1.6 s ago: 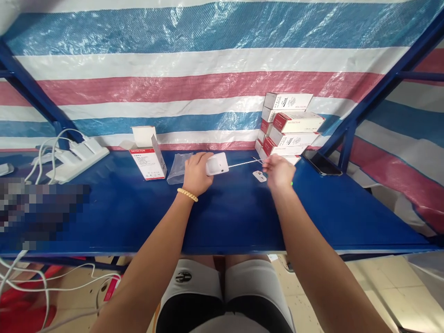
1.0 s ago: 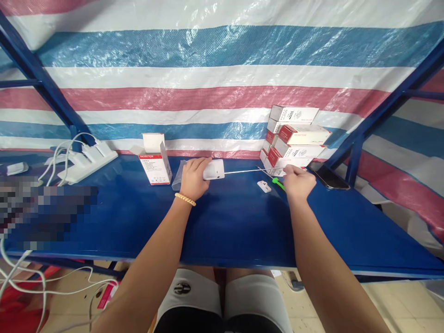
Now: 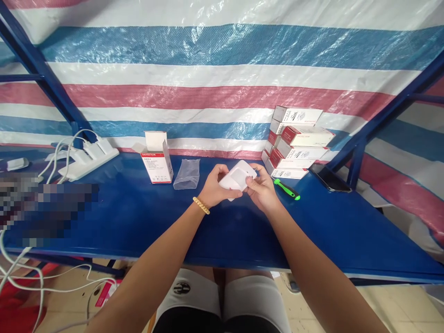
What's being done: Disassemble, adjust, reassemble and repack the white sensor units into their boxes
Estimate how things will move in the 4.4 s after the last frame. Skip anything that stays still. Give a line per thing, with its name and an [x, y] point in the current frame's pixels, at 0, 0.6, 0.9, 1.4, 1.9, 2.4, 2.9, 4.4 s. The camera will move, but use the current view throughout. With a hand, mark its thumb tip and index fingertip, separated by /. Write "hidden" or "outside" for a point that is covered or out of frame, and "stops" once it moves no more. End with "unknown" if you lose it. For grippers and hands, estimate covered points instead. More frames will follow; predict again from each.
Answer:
white sensor unit with red circuit board: [237, 179] [236, 175] [236, 175] [224, 169] [215, 166] [207, 165] [203, 165] [194, 164]
green and black screwdriver: [282, 186] [282, 186] [282, 186] [282, 186] [281, 177] [261, 177] [256, 180] [250, 169]
left hand: [242, 194]/[228, 175] [243, 188]/[227, 173] [242, 186]/[234, 175] [234, 181]/[218, 160] [221, 168]/[213, 160] [202, 159]/[207, 160] [200, 159]/[203, 160] [199, 159]/[199, 160]
right hand: [247, 177]/[250, 167] [247, 172]/[252, 169] [246, 171]/[251, 169] [259, 169]/[257, 167] [276, 178]/[278, 181] [256, 181]/[256, 179] [251, 184]/[251, 183] [264, 165]/[263, 168]

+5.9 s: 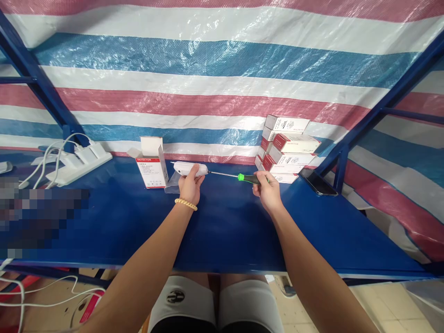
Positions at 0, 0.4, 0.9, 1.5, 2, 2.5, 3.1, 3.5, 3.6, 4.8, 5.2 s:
white sensor unit with red circuit board: [190, 168] [192, 169] [193, 169] [192, 169] [191, 169] [192, 169] [210, 182] [209, 183] [208, 183] [203, 183] [203, 183]
green and black screwdriver: [241, 178] [243, 176] [245, 174] [244, 177] [244, 178] [253, 176] [262, 179] [260, 182] [260, 183] [267, 181] [276, 187]
left hand: [197, 164]/[195, 166] [198, 164]/[195, 166] [200, 164]/[196, 167] [197, 163]/[195, 167] [197, 163]/[195, 167] [196, 163]/[196, 166] [218, 189]/[204, 182] [219, 187]/[211, 175] [224, 189]/[221, 177] [232, 196]/[223, 197] [238, 200]/[224, 200]
right hand: [258, 171]/[257, 174] [260, 171]/[259, 174] [258, 174]/[262, 170] [264, 168]/[257, 171] [261, 167]/[255, 174] [260, 184]/[268, 174] [275, 182]/[278, 178] [273, 183]/[276, 178] [273, 183]/[275, 178] [254, 181]/[254, 179] [230, 195]/[232, 201]

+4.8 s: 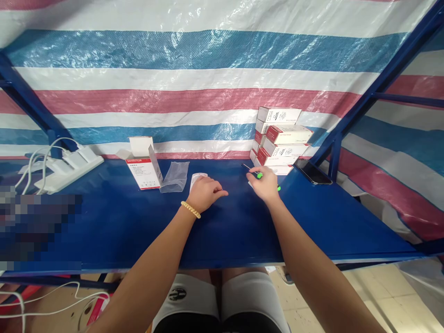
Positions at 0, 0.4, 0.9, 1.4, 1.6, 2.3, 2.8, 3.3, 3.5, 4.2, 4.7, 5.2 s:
white sensor unit with red circuit board: [197, 180] [197, 180] [202, 185] [219, 190] [226, 196] [227, 199] [226, 197] [226, 197] [226, 197] [226, 197] [225, 189] [225, 183]
white sensor cover: hidden hidden hidden hidden [224, 190] [225, 190] [224, 174] [225, 175] [232, 173] [202, 169] [196, 170] [195, 172]
left hand: [227, 192]/[218, 193] [233, 196]/[220, 196] [198, 177]/[200, 174] [212, 183]/[214, 176] [223, 193]/[218, 175] [222, 208]/[222, 176] [215, 175]/[208, 189] [214, 178]/[214, 168] [216, 189]/[225, 175] [195, 179]/[202, 174] [199, 178]/[203, 170] [223, 181]/[221, 180]
right hand: [249, 175]/[248, 174] [224, 192]/[227, 197] [241, 178]/[241, 181] [237, 179]/[235, 176] [221, 196]/[220, 186] [224, 198]/[224, 183] [238, 170]/[233, 176] [241, 170]/[236, 170] [244, 173]/[246, 158] [227, 192]/[227, 179] [224, 200]/[223, 184] [221, 190]/[225, 174]

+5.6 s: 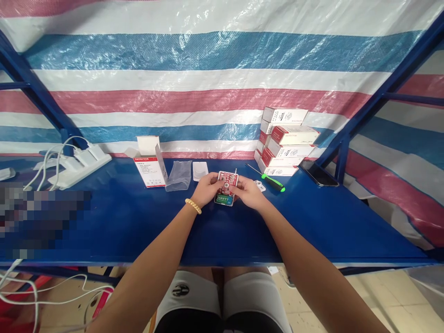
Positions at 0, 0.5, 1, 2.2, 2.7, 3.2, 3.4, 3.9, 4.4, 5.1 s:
white sensor unit with red circuit board: [226, 188] [223, 189] [228, 192] [232, 194] [237, 202] stops
green and black screwdriver: [269, 179] [269, 179] [269, 179] [266, 177] [269, 169] [255, 173] [256, 173] [256, 173] [256, 174] [252, 174]
left hand: [226, 181]/[225, 179] [225, 182]/[227, 179] [225, 181]/[222, 178] [228, 203]/[228, 185] [229, 211]/[234, 183] [230, 211]/[234, 188] [230, 211]/[234, 188] [229, 210]/[235, 190] [229, 210]/[236, 191] [230, 210]/[237, 198]
right hand: [226, 187]/[225, 180] [236, 177]/[236, 180] [231, 184]/[233, 178] [270, 184]/[275, 180] [281, 159]/[282, 159] [264, 163]/[264, 156] [266, 163]/[265, 155] [266, 163]/[266, 154] [267, 163]/[265, 155] [263, 164]/[261, 154]

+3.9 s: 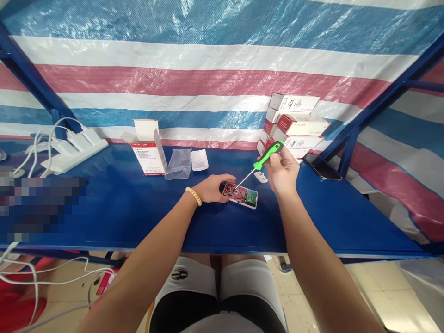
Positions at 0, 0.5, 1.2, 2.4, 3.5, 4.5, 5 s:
white sensor unit with red circuit board: [240, 195] [240, 196] [240, 196] [238, 187] stops
green and black screwdriver: [261, 163] [261, 163] [257, 163] [241, 151] [238, 153] [245, 148] [243, 148]
left hand: [230, 200]/[236, 180] [230, 200]/[237, 181] [230, 200]/[238, 189] [231, 196]/[233, 182] [232, 198]/[233, 182] [229, 190]/[230, 172] [230, 194]/[232, 175]
right hand: [272, 152]/[271, 144] [272, 152]/[271, 144] [269, 153]/[266, 142] [231, 147]/[241, 127] [236, 147]/[238, 123] [242, 144]/[254, 120] [240, 145]/[251, 121]

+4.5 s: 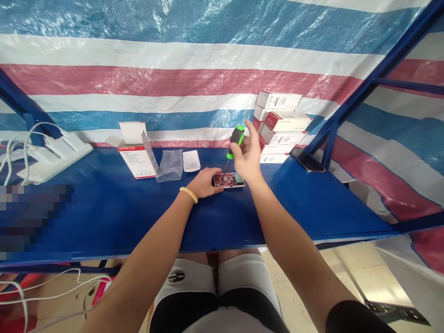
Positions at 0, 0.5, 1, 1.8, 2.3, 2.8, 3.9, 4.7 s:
left hand: [222, 189]/[222, 171] [223, 192]/[224, 173] [223, 192]/[225, 175] [217, 181]/[219, 171] [208, 141]/[205, 140] [214, 147]/[215, 144] [224, 184]/[224, 184] [223, 181]/[222, 185]
right hand: [231, 143]/[241, 119] [229, 145]/[238, 121] [234, 141]/[242, 122] [233, 142]/[247, 127] [237, 141]/[250, 127] [232, 141]/[248, 123] [236, 140]/[245, 123] [227, 148]/[236, 123]

